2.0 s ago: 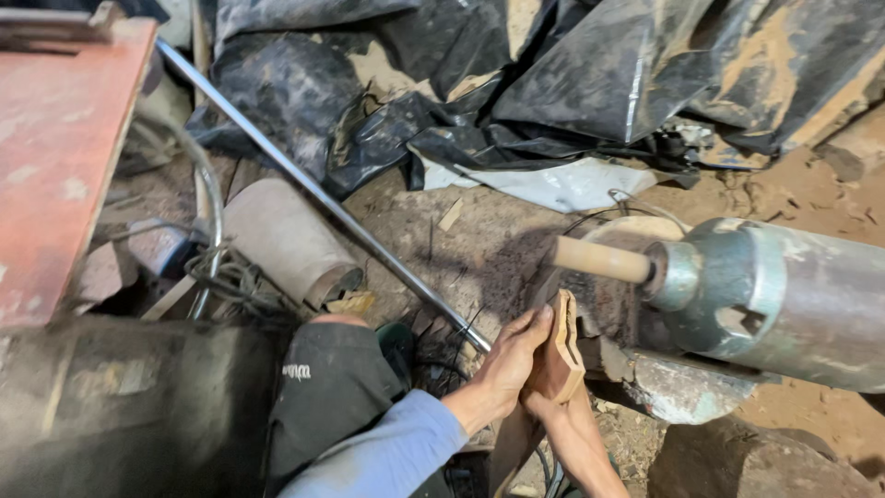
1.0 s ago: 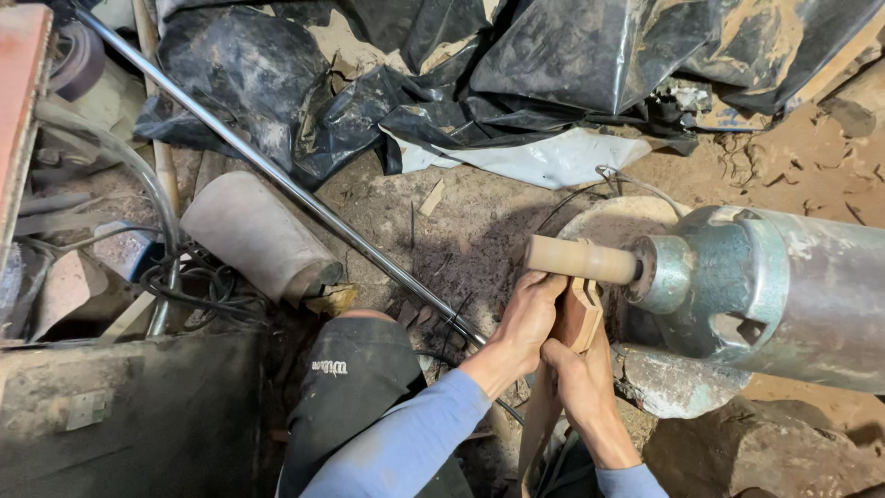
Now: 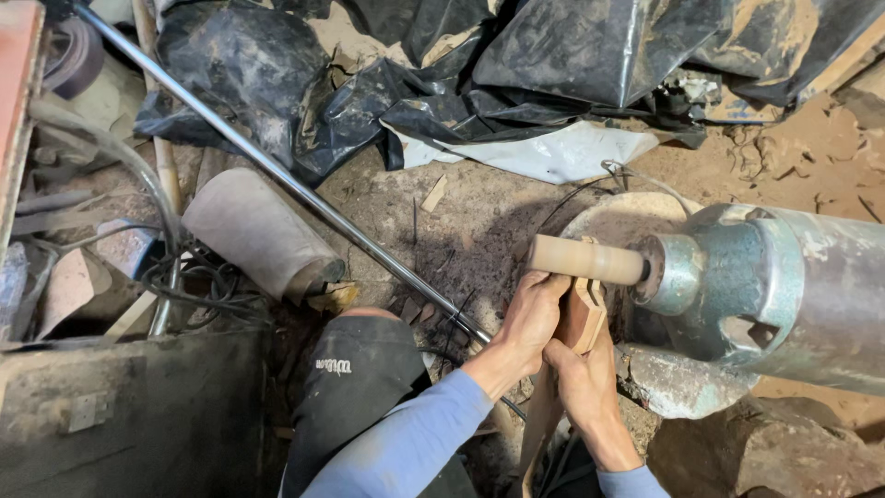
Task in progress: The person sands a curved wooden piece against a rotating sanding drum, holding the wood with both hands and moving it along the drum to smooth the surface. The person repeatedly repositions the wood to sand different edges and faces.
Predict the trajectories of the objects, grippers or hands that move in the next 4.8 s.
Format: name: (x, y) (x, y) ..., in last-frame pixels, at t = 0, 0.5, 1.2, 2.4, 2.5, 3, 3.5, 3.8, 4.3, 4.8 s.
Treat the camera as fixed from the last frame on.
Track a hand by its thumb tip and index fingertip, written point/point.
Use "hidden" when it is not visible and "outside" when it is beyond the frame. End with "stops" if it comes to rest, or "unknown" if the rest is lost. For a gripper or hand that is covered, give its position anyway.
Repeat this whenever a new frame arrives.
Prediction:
curved wooden piece: (573, 336) (574, 335) (567, 358) (570, 345) (581, 346) (574, 336) (549, 336) (548, 331) (551, 336) (547, 353)
left hand: (570, 268)/(589, 273) (573, 269)/(590, 267) (563, 283)/(589, 289) (559, 282)/(583, 279) (581, 279)/(600, 277) (559, 274)/(583, 278) (538, 264)/(567, 263) (544, 263)/(566, 259) (543, 268)/(571, 274) (543, 274)/(573, 277)
right hand: (550, 346)/(569, 297) (552, 342)/(564, 299) (543, 373)/(562, 317) (544, 354)/(570, 300) (560, 356)/(580, 298) (554, 349)/(573, 296) (528, 350)/(546, 291) (528, 342)/(545, 283) (524, 345)/(545, 296) (522, 360)/(546, 300)

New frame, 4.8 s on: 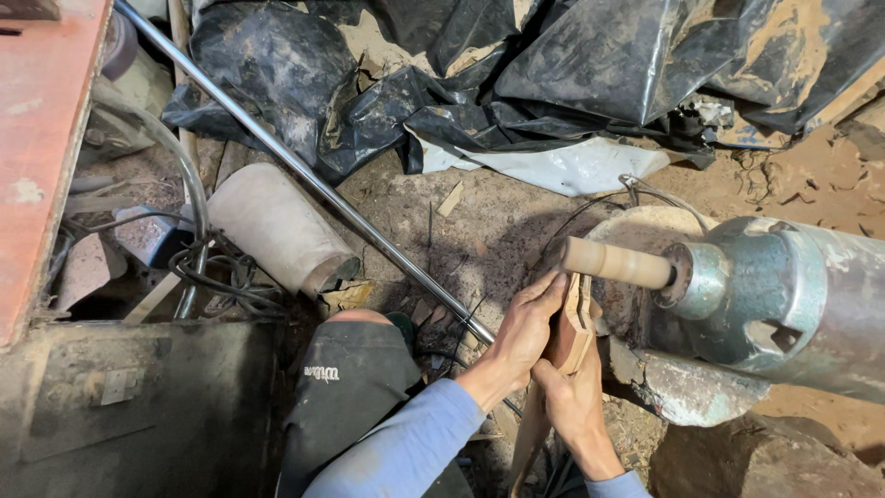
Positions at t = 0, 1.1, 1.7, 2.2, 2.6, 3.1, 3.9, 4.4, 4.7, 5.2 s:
curved wooden piece: (561, 354) (554, 331) (552, 344) (535, 393) (530, 392) (527, 371) (536, 366) (538, 365) (537, 365) (552, 375)
left hand: (561, 276)/(590, 281) (549, 253)/(573, 259) (552, 269)/(578, 270) (560, 312)/(567, 310) (548, 293)/(543, 275) (555, 268)/(570, 260) (564, 261)/(580, 261) (559, 267)/(577, 256) (560, 267)/(577, 255) (562, 317)/(592, 313)
right hand: (535, 361)/(560, 303) (530, 334)/(552, 289) (527, 350)/(558, 292) (562, 367)/(558, 335) (551, 359)/(549, 318) (545, 332)/(551, 309) (555, 324)/(569, 291) (554, 318)/(574, 283) (554, 315)/(574, 278) (537, 369)/(567, 340)

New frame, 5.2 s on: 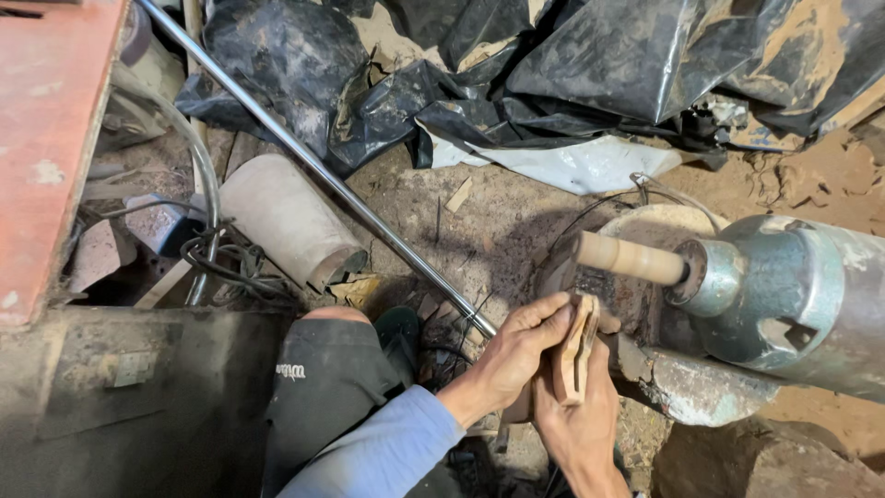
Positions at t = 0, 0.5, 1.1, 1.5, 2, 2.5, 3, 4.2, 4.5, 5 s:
curved wooden piece: (557, 371) (562, 382) (544, 401) (538, 396) (544, 390) (532, 386) (528, 364) (526, 362) (529, 370) (555, 365)
left hand: (569, 312)/(598, 309) (572, 323)/(605, 326) (561, 305)/(566, 306) (570, 315)/(571, 309) (553, 296)/(560, 275) (560, 272)/(556, 260) (562, 270)/(572, 261) (558, 264)/(561, 255) (569, 273)/(568, 268) (562, 292)/(583, 294)
right hand: (542, 365)/(572, 337) (541, 379)/(581, 343) (579, 344)/(586, 323) (595, 331)/(576, 313) (592, 319)/(562, 315) (565, 333)/(583, 320) (553, 316)/(550, 305) (555, 310)/(551, 303) (557, 328)/(557, 308) (526, 388)/(572, 319)

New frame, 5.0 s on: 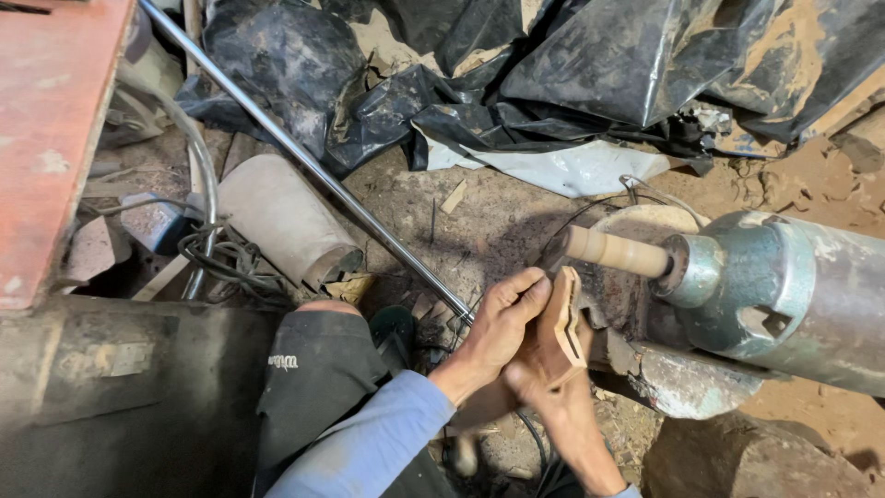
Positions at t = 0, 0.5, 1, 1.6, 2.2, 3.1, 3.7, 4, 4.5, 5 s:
curved wooden piece: (542, 356) (555, 344) (563, 330) (563, 334) (562, 365) (542, 348) (540, 331) (545, 354) (550, 335) (553, 372)
left hand: (548, 285)/(568, 288) (544, 259)/(571, 278) (548, 253)/(568, 251) (553, 259)/(571, 255) (550, 284)/(578, 276) (548, 260)/(565, 269) (548, 248)/(564, 250) (555, 273)/(574, 272) (558, 263)/(572, 251) (563, 297)/(587, 300)
right hand: (514, 378)/(559, 314) (531, 363)/(577, 293) (538, 346)/(580, 281) (539, 346)/(589, 280) (534, 381)/(596, 303) (516, 356)/(531, 329) (516, 335)/(529, 308) (518, 365)/(530, 339) (526, 340)/(542, 304) (526, 394)/(543, 366)

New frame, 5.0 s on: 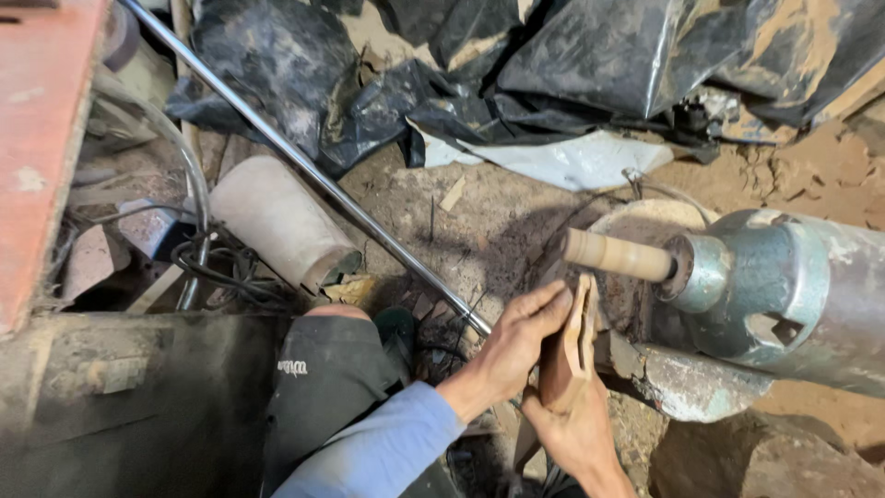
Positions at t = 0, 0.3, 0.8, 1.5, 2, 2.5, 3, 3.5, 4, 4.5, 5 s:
curved wooden piece: (556, 380) (547, 380) (541, 407) (525, 392) (536, 406) (516, 376) (560, 365) (568, 303) (563, 354) (569, 366) (582, 306)
left hand: (565, 304)/(590, 306) (565, 308)/(576, 306) (545, 294)/(550, 298) (534, 283)/(545, 271) (523, 277)/(513, 263) (488, 253)/(480, 258) (509, 263)/(555, 266) (526, 204)/(567, 203) (519, 262)/(561, 265) (525, 268)/(571, 274) (541, 222)/(579, 224)
right hand: (529, 402)/(546, 371) (552, 400)/(553, 351) (577, 377)/(563, 348) (527, 383)/(557, 318) (532, 374)/(551, 329) (514, 389)/(509, 368) (545, 387)/(558, 336) (556, 314)/(558, 280) (545, 371)/(559, 329) (551, 387)/(557, 352) (566, 322)/(572, 291)

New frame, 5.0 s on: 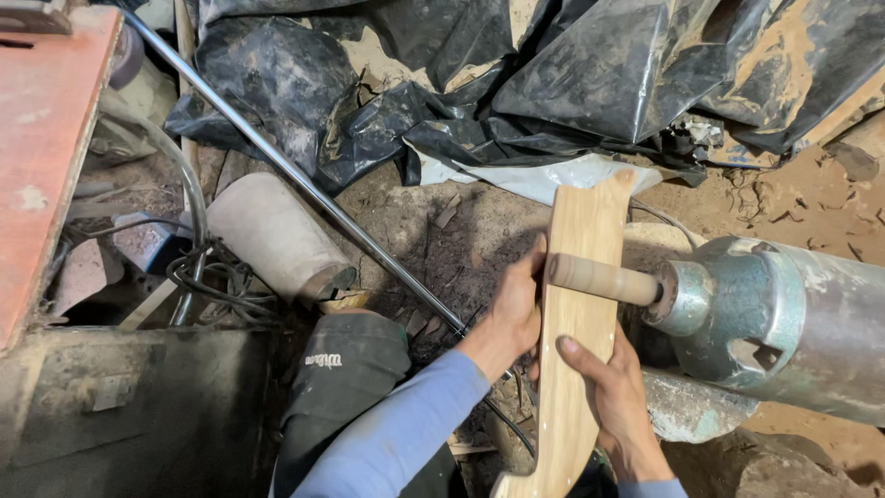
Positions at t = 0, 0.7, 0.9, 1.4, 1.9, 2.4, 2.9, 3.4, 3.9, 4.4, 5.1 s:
curved wooden piece: (577, 328) (579, 367) (584, 325) (584, 363) (578, 352) (587, 323) (582, 398) (581, 321) (574, 362) (564, 324) (556, 397)
left hand: (537, 244)/(574, 247) (545, 278)/(585, 279) (548, 242)/(583, 244) (552, 281)/(582, 269) (536, 251)/(576, 251) (542, 220)/(581, 225) (541, 296)/(584, 297) (541, 210)/(576, 213) (534, 246)/(580, 254) (516, 211)/(559, 212) (514, 270)/(567, 281)
right hand: (561, 344)/(567, 313) (567, 385)/(563, 355) (572, 340)/(570, 316) (572, 384)/(568, 356) (562, 385)/(555, 357) (567, 350)/(568, 327) (559, 442)/(561, 408) (558, 343)/(561, 314) (552, 402)/(561, 365) (547, 352)/(551, 318) (530, 431)/(544, 393)

